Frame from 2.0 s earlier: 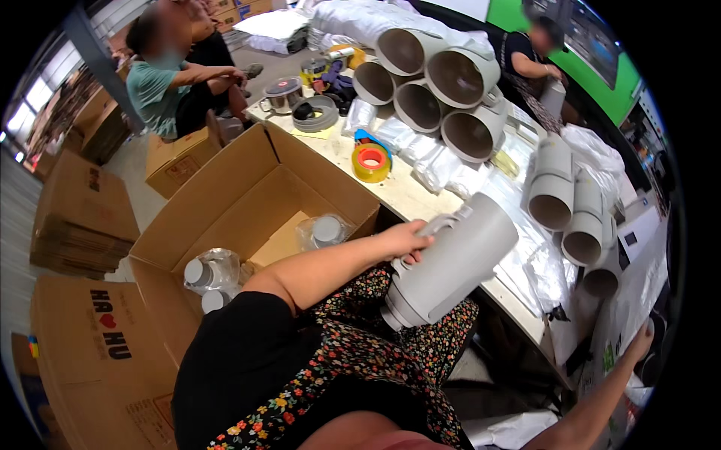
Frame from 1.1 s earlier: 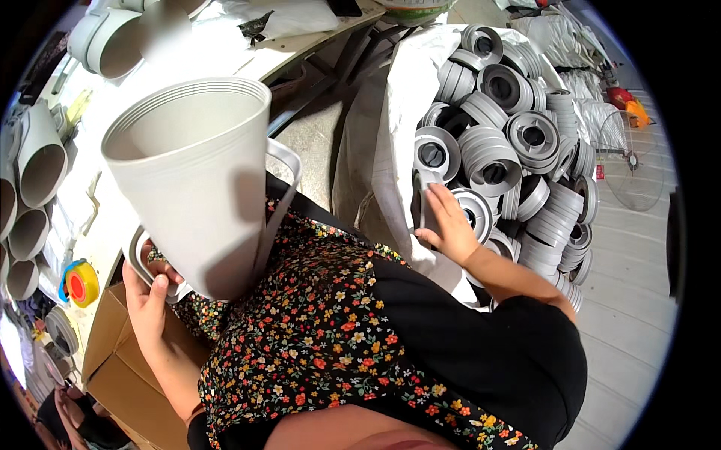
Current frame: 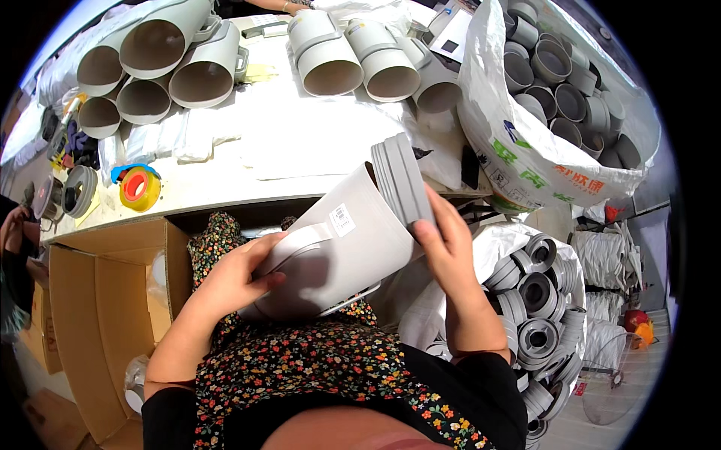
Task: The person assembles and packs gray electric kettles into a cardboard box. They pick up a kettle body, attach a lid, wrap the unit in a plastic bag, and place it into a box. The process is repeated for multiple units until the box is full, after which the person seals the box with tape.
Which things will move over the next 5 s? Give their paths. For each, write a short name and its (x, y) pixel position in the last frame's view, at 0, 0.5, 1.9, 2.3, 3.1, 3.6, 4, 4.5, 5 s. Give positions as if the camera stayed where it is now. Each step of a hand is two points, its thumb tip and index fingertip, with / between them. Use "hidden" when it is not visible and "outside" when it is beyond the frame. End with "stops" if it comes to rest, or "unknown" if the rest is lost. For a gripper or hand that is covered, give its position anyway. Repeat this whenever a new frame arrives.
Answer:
gray kettle body: (329, 253) (327, 245) (332, 247) (307, 232) (303, 239) (250, 207) (149, 291) (179, 339) (179, 353)
round gray threaded lid: (402, 183) (406, 200) (414, 225) (389, 203) (384, 194) (249, 118) hidden hidden hidden
clear plastic bag: hidden hidden hidden hidden (348, 191) (249, 205) (149, 291) (179, 339) (179, 353)
gray cup-shaped cap: hidden (247, 298) hidden hidden hidden hidden (152, 375) (162, 364) (166, 359)
left hand: (280, 281)/(284, 236) (271, 266)/(270, 230) (295, 254)/(302, 210) (280, 247)/(287, 204) (270, 188)/(271, 186) (264, 266)/(242, 230) (124, 287)/(113, 274) (184, 328)/(185, 328) (199, 341)/(200, 340)
right hand: (424, 224)/(433, 181) (431, 241)/(430, 204) (444, 153)/(426, 166) (317, 134)/(321, 139) (423, 278)/(414, 281) (307, 310)/(308, 307) (276, 275)/(274, 273) (305, 266)/(305, 263) (349, 112)/(347, 113)

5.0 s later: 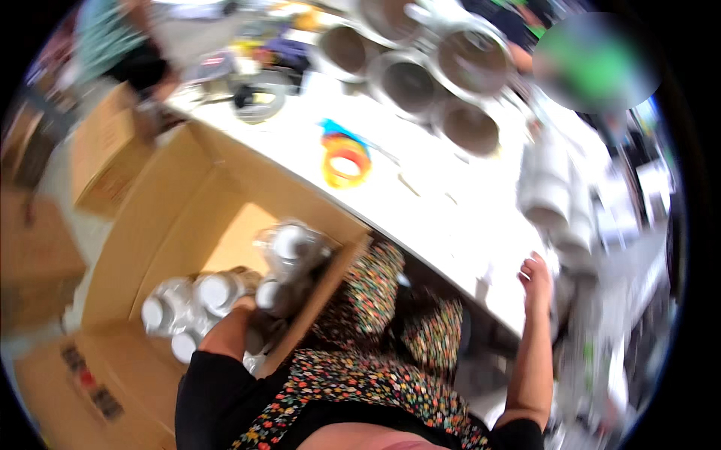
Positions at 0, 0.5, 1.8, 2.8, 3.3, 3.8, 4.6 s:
gray kettle body: (545, 182) (531, 198) (432, 290) (422, 282) (423, 283) (444, 292) (453, 273)
gray cup-shaped cap: hidden hidden hidden hidden (648, 334) (600, 354) (433, 372)
large white woven sack: (620, 304) (620, 304) (618, 313) (611, 407) (612, 391) stops
left hand: (254, 301)/(254, 300) (257, 279)/(260, 271) (402, 293)/(401, 270) (394, 281)/(396, 265) (393, 281)/(393, 263) (415, 290)/(413, 267) (406, 248)/(408, 252)
right hand: (533, 262)/(528, 258) (553, 232)/(548, 227) (600, 363)/(603, 360) (556, 388)/(562, 382) (633, 342)/(635, 342) (606, 371)/(617, 362) (437, 391)/(450, 362)

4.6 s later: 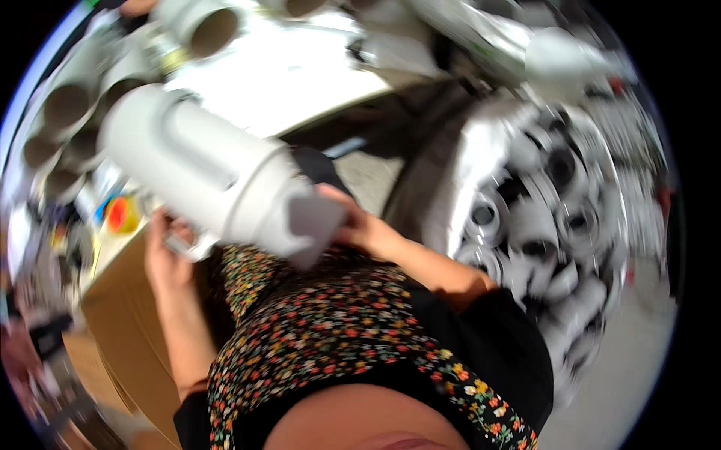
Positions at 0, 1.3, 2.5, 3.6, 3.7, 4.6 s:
gray kettle body: (197, 169) (268, 168) (280, 188) (277, 171) (252, 176) (290, 186)
round gray threaded lid: hidden (563, 184) (334, 101) (298, 82) (255, 78) (338, 124)
gray cup-shaped cap: (306, 225) hidden (247, 277) (253, 280) (256, 277) hidden
left hand: (156, 216)/(166, 210) (215, 225)/(208, 200) (241, 224)/(228, 202) (228, 238)/(217, 214) (212, 225)/(203, 203) (233, 201)/(240, 162)
right hand: (328, 235)/(319, 193) (571, 192)/(567, 190) (361, 146)/(349, 98) (352, 9)/(315, 31) (322, 83)/(296, 73) (285, 46)/(281, 41)

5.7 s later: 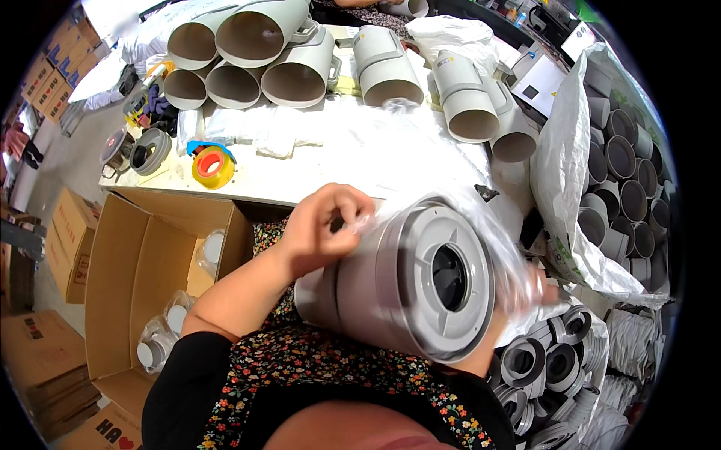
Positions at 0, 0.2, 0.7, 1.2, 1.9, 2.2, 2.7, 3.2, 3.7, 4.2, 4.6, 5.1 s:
gray kettle body: (377, 281) (374, 265) (339, 207) (193, 265) (182, 319) (180, 310) hidden hidden hidden hidden hidden hidden
gray kettle body: (386, 67) (386, 67) (386, 67) (386, 67) (386, 67) (386, 67) (414, 95) (386, 259) (306, 223) (345, 221) (379, 239) (392, 255)
round gray threaded lid: (443, 279) (430, 232) (361, 122) hidden hidden hidden hidden hidden hidden hidden hidden hidden
round gray threaded lid: hidden hidden hidden hidden hidden hidden hidden hidden hidden hidden (540, 359) (552, 284)
clear plastic bag: (451, 214) (418, 232) (338, 202) (193, 268) (182, 320) (180, 311) hidden hidden hidden hidden hidden hidden
gray cup-shaped cap: hidden hidden hidden hidden hidden hidden hidden hidden (597, 225) (327, 319) stops
left hand: (360, 225)/(350, 223) (339, 195)/(342, 195) (322, 272)/(317, 239) (143, 283)/(137, 270) (193, 333)/(190, 328) (177, 321)/(175, 313) (206, 255)/(206, 237) (325, 244)/(331, 233) (255, 237)/(264, 234) (295, 257)/(294, 225) (325, 246)/(325, 214) (322, 281)/(328, 244)
right hand: (473, 289)/(462, 288) (418, 364)/(421, 354) (345, 327)/(351, 327) (330, 284)/(332, 284) (405, 312)/(406, 308) (417, 160)/(413, 171) (447, 110)/(446, 115) (542, 220)/(546, 213) (580, 252)/(582, 247) (468, 304)/(474, 292) (548, 381)/(546, 378) (576, 304)/(572, 295)

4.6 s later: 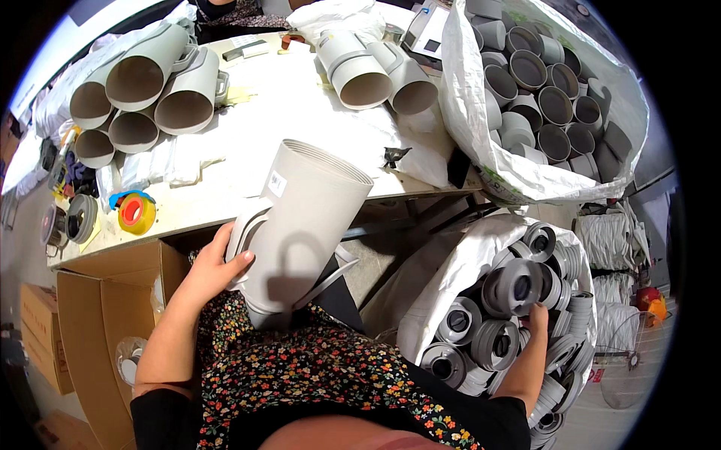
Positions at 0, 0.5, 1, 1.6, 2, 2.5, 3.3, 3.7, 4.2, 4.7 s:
gray kettle body: (299, 228) (314, 239) (303, 251) (305, 256) (316, 251) (295, 250) (292, 240) (302, 263) (282, 239) (282, 239)
round gray threaded lid: (517, 287) (496, 213) (366, 185) (361, 199) (362, 185) (373, 195) (355, 197) (377, 222) (346, 194) (346, 194)
clear plastic bag: hidden hidden hidden hidden hidden hidden (289, 156) (273, 164) (300, 139) (295, 200)
left hand: (248, 253)/(240, 223) (255, 286)/(251, 250) (265, 298)/(260, 257) (249, 263)/(250, 245) (289, 321)/(290, 286) (236, 227)/(255, 205) (261, 265)/(264, 226) (258, 254)/(273, 232) (264, 152)/(259, 155) (224, 233)/(226, 229)
right hand: (533, 304)/(529, 302) (526, 222)/(520, 215) (382, 241)/(383, 189) (379, 250)/(370, 203) (375, 196)/(366, 181) (415, 173)/(405, 204) (303, 150)/(310, 139) (298, 158)/(300, 167) (338, 138)/(313, 144) (389, 250)/(381, 236)

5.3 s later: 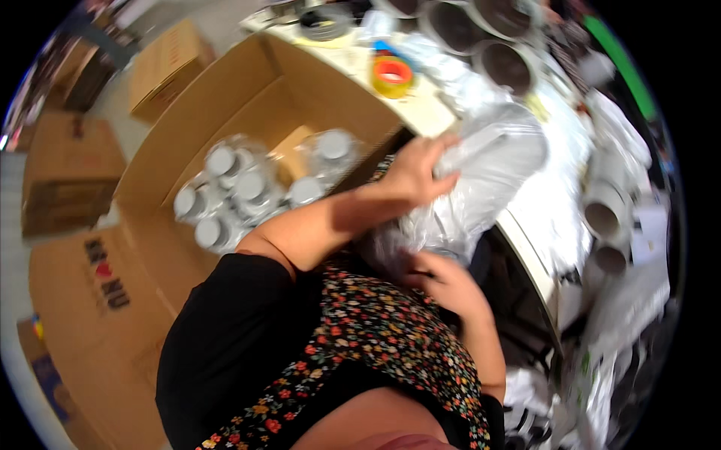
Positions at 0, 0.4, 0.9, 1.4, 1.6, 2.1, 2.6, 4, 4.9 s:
gray kettle body: (467, 186) (262, 150) (278, 181) (259, 174) hidden hidden hidden hidden hidden
gray kettle body: (606, 191) (606, 191) (606, 191) (610, 188) (606, 172) (468, 246) (443, 201) (497, 303) (506, 290)
round gray threaded lid: hidden hidden hidden hidden hidden hidden hidden (575, 341) (574, 306)
clear plastic bag: (467, 186) (261, 155) (276, 184) (255, 177) hidden hidden hidden hidden hidden
gray cup-shaped cap: hidden (214, 212) (270, 179) (250, 174) hidden hidden hidden hidden hidden
left hand: (452, 175)/(455, 140) (234, 113)/(231, 109) (303, 184)/(301, 187) (294, 176)/(295, 169) (301, 150)/(303, 142) (460, 211)/(458, 197) (422, 169)/(419, 172) (458, 287)/(492, 262) (452, 255)/(460, 240)
right hand: (413, 281)/(402, 254) (439, 230)/(434, 222) (464, 284)/(463, 279) (618, 210)/(612, 210) (615, 215)/(613, 211) (579, 331)/(590, 317) (636, 310)/(633, 322) (550, 363)/(578, 350) (549, 336)/(575, 310)

